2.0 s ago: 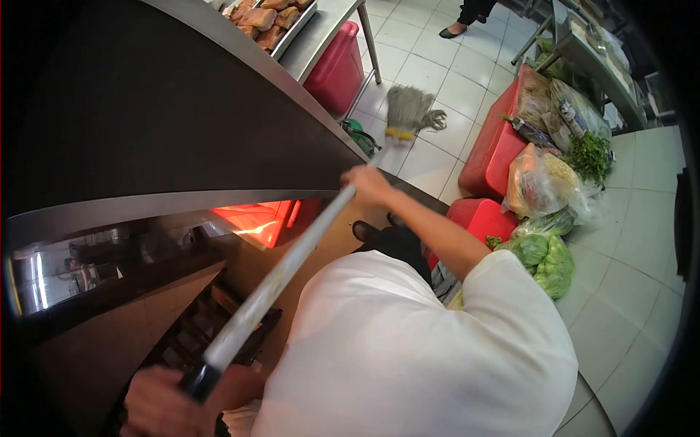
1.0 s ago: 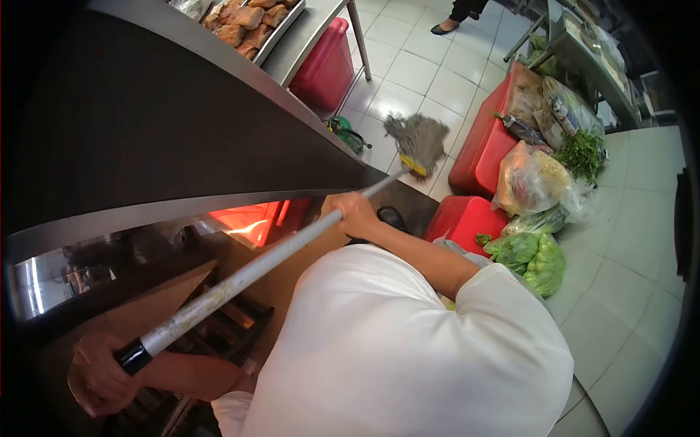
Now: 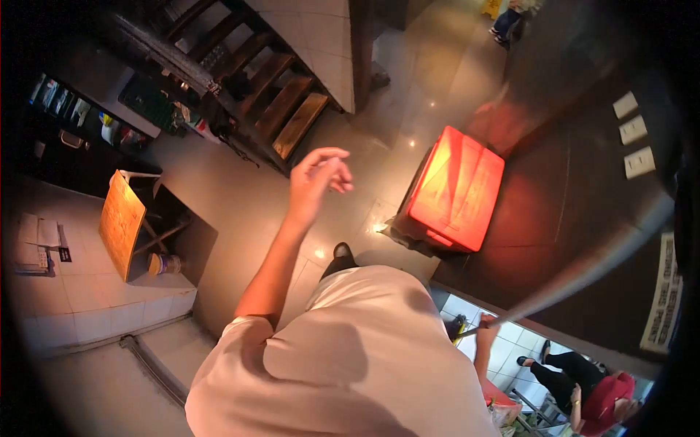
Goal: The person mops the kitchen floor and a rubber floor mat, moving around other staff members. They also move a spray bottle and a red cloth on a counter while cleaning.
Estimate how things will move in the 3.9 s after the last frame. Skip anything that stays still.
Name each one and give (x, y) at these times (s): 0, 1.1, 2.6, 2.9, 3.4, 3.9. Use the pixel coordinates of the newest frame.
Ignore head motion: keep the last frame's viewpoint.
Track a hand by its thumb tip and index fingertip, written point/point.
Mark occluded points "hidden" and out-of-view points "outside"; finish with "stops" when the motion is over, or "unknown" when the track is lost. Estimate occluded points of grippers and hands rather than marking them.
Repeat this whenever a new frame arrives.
string mop with grey handle: (498, 321) (447, 84) outside outside outside outside
left hand: (338, 163)/(349, 158) (426, 3)/(429, 0) outside outside outside (410, 15)/(414, 20)
right hand: (481, 315)/(481, 320) (424, 79)/(424, 85) outside outside outside outside

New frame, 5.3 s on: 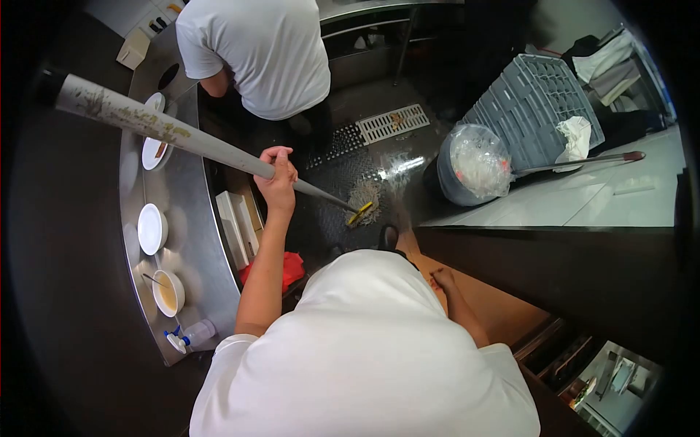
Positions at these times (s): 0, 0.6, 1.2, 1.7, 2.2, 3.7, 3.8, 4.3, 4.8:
string mop with grey handle: (290, 180) (245, 214) (243, 221) (265, 200) (281, 191) (264, 197) (261, 197) (242, 200) (252, 191)
left hand: (283, 150)/(289, 152) (237, 193)/(243, 193) (231, 201)/(237, 202) (263, 175)/(268, 175) (280, 163)/(286, 165) (259, 170)/(265, 171) (255, 172)/(260, 172) (232, 175)/(238, 176) (242, 163)/(247, 165)
right hand: (427, 269)/(429, 272) (334, 265)/(335, 277) (337, 264)/(340, 274) (347, 253)/(352, 261) (417, 280)/(417, 287) (397, 286)/(399, 289) (397, 286)/(398, 291) (395, 282)/(398, 283) (393, 277)/(397, 277)

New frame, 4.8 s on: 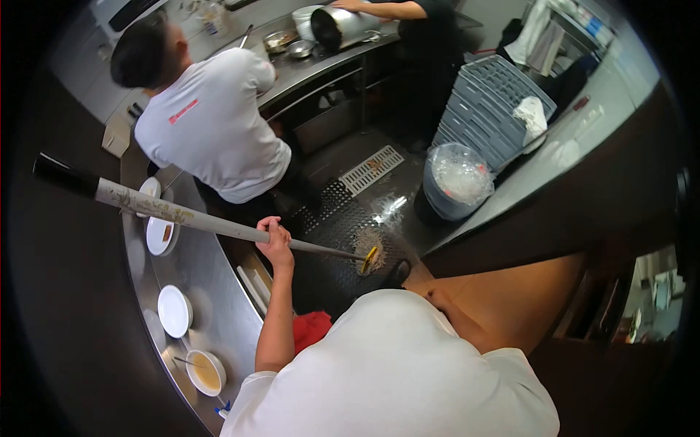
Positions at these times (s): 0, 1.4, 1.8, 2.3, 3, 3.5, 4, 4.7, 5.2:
string mop with grey handle: (287, 243) (183, 335) (213, 318) (250, 325) (404, 377) (292, 423) (321, 426) outside outside
left hand: (272, 219)/(277, 220) (109, 315)/(114, 289) (110, 217)/(113, 213) (135, 242)/(150, 231) (343, 403)/(328, 374) (222, 426)/(218, 402) outside outside outside
right hand: (424, 297)/(427, 298) (424, 291)/(428, 294) (429, 278)/(434, 279) (442, 287)/(445, 288) (456, 303)/(457, 307) (443, 323)/(445, 325) (437, 359)/(440, 358) (448, 380)/(449, 385) (459, 396)/(460, 399)

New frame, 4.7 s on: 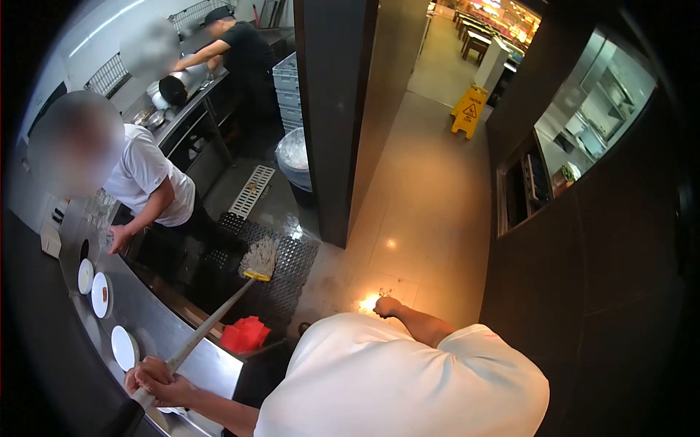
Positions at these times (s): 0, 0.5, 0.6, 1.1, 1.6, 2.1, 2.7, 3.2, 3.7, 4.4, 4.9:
string mop with grey handle: (206, 329) (262, 347) (263, 352) (267, 370) (246, 378) (230, 382) (227, 371) (225, 364) (219, 369) (216, 373) (221, 376)
left hand: (136, 368)/(152, 376) (212, 398)/(223, 400) (214, 403)/(225, 405) (225, 406)/(232, 405) (212, 408)/(218, 406) (200, 419)/(207, 417) (192, 412)/(201, 409) (193, 399)/(199, 397) (189, 405)/(196, 403) stops
right hand: (374, 311)/(381, 315) (407, 325)/(413, 328) (412, 327)/(415, 329) (409, 329)/(410, 329) (403, 326)/(406, 324) (392, 322)/(391, 318) (387, 316)/(390, 314) stops

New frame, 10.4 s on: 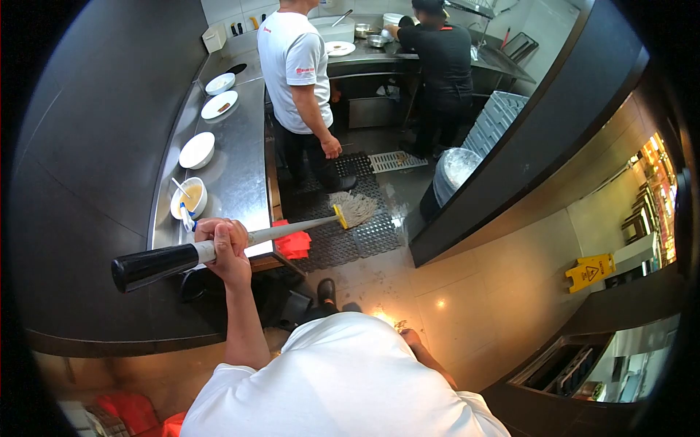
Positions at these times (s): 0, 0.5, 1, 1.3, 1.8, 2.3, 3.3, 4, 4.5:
left hand: (220, 225)/(226, 231) (217, 230)/(223, 234) (222, 228)/(227, 233) (219, 228)/(225, 234) (215, 230)/(221, 237) (210, 234)/(217, 240) (203, 236)/(210, 242) (212, 226)/(218, 234) (209, 228)/(215, 235)

